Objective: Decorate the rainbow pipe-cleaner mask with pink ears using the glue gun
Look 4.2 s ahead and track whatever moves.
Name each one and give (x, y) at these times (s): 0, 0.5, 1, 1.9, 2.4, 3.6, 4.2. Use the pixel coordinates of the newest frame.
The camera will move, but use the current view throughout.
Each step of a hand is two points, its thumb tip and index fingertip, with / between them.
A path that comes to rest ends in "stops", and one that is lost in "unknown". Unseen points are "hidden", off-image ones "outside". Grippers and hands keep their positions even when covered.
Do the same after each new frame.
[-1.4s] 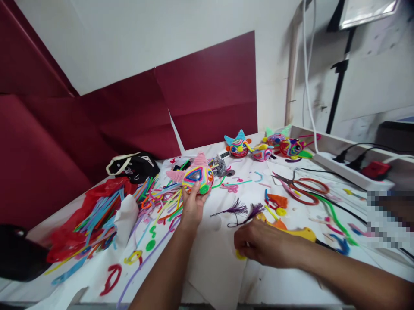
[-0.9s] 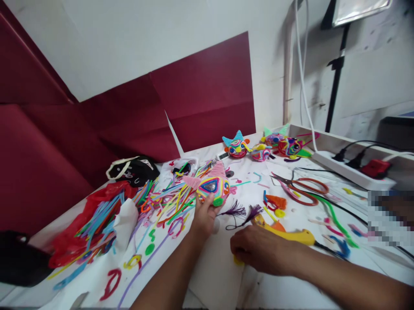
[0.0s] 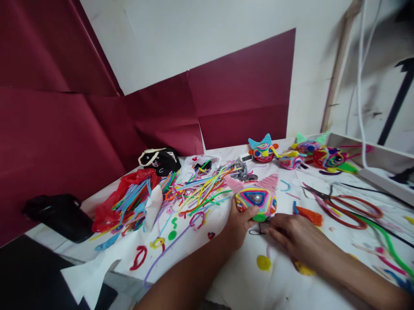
rainbow pipe-cleaner mask with pink ears: (255, 198) (254, 198) (251, 196) (255, 199) (262, 196) (281, 177) (282, 174)
bunch of multicolored pipe cleaners: (206, 189) (206, 189) (206, 189) (206, 189) (206, 189) (224, 183) (218, 184)
left hand: (258, 208)/(247, 193) (258, 207)/(244, 191) (255, 204)/(241, 186) (262, 209)/(249, 194) (262, 215)/(253, 193) (219, 189)/(216, 181) (212, 188)/(209, 189)
right hand: (267, 228)/(271, 239) (269, 216)/(276, 225) (266, 215)/(267, 195) (262, 217)/(266, 197) (263, 215)/(271, 194) (279, 195)/(289, 176) (281, 192)/(290, 177)

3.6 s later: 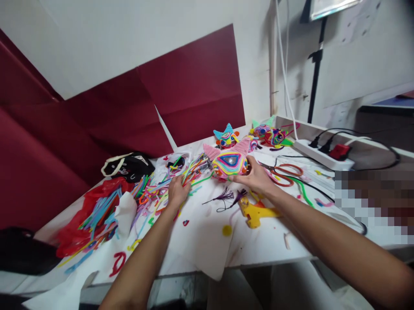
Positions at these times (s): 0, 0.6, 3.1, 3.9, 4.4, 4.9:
bunch of multicolored pipe cleaners: (191, 177) (187, 179) (185, 183) (190, 177) stops
left hand: (189, 183)/(186, 176) (184, 184)/(181, 185) (185, 175)/(185, 176) (190, 185)/(187, 186) (180, 176)/(179, 177) (193, 184)/(189, 179)

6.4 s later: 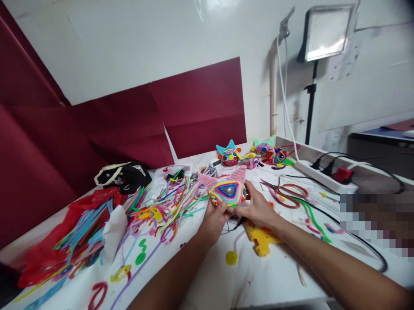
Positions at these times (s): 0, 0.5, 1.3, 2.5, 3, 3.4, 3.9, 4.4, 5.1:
rainbow pipe-cleaner mask with pink ears: (226, 191) (222, 193) (220, 190) (220, 191) (218, 191) (217, 190) (217, 190) (219, 190) (221, 194)
yellow glue gun: (260, 237) (260, 237) (260, 237) (259, 234) (261, 220) (264, 207) (267, 189) (271, 193) (271, 194)
left hand: (226, 201)/(220, 186) (222, 200)/(220, 186) (216, 194)/(215, 187) (217, 195)/(214, 185) (213, 194)/(212, 184) (212, 194)/(213, 186) (211, 194)/(212, 185) (211, 194)/(215, 187) (213, 196)/(215, 189)
right hand: (230, 209)/(234, 185) (228, 213)/(232, 182) (279, 183)/(282, 186) (278, 244)/(258, 230) unknown

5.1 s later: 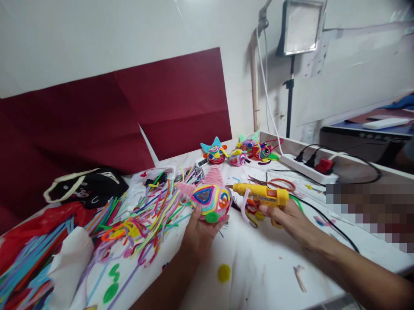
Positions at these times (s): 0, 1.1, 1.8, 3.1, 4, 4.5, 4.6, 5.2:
right hand: (258, 208)/(259, 212) (259, 208)/(254, 210) (259, 208)/(257, 214) (260, 209)/(260, 217) (259, 209)/(262, 219) (259, 211)/(263, 219) (260, 210)/(263, 219) (260, 213)/(267, 222)

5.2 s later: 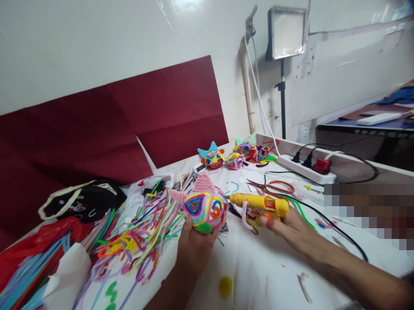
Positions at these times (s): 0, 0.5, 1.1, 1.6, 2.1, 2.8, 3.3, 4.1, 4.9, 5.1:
rainbow pipe-cleaner mask with pink ears: (202, 208) (206, 208) (205, 208) (203, 207) (207, 209) (202, 206) (188, 197) (189, 199) (201, 205) (207, 206)
yellow glue gun: (263, 205) (263, 205) (263, 205) (263, 205) (263, 205) (263, 206) (254, 238) (255, 276) stops
small yellow pipe-cleaner disc: (226, 286) (226, 286) (226, 286) (226, 286) (226, 286) (226, 286) (226, 286) (224, 295) (229, 195) (232, 194)
left hand: (190, 213)/(197, 197) (192, 213)/(198, 200) (191, 213)/(198, 199) (190, 212)/(196, 198) (194, 214)/(198, 202) (188, 212)/(195, 197) (175, 204)/(182, 191) (181, 207)/(185, 192) (186, 211)/(191, 196) (194, 212)/(198, 198)
right hand: (259, 220)/(267, 229) (259, 220)/(266, 229) (259, 219)/(267, 228) (259, 220)/(268, 229) (259, 219)/(267, 230) (260, 222)/(264, 227) (266, 247)/(255, 236) (222, 288)/(228, 289) (229, 196)/(230, 198) (232, 195)/(232, 198)

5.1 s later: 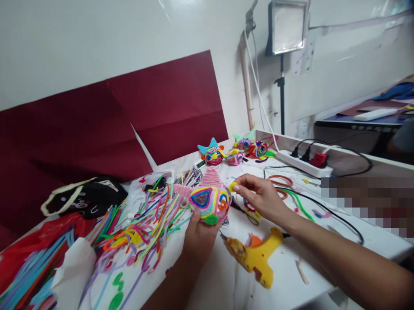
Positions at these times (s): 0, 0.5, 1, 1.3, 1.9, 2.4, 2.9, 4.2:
left hand: (196, 205)/(199, 192) (202, 207)/(203, 195) stops

